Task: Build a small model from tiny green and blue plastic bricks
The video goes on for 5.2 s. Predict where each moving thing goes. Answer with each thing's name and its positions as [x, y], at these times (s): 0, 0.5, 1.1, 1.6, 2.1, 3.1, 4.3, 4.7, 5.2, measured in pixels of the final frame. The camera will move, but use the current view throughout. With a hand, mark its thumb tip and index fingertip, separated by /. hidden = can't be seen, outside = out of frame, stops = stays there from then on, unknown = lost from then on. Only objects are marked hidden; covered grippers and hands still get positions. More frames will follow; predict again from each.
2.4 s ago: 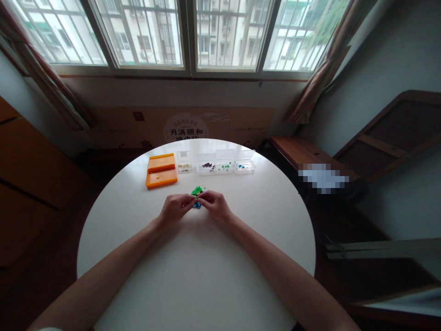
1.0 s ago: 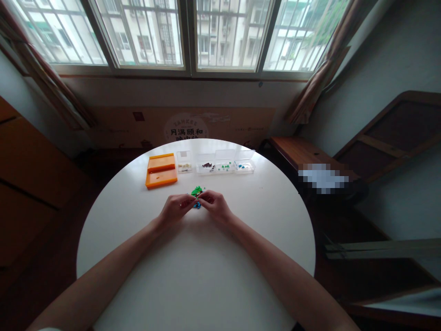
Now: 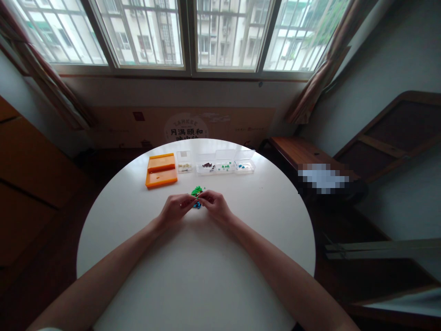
tiny dark plastic brick: hidden hidden hidden hidden hidden [203, 194] [217, 182] stops
right hand: [198, 200]/[197, 199] [198, 200]/[197, 199] [198, 200]/[198, 200] [198, 201]/[197, 200] [198, 201]/[197, 200] [203, 193]/[202, 193] [219, 180]/[219, 180] stops

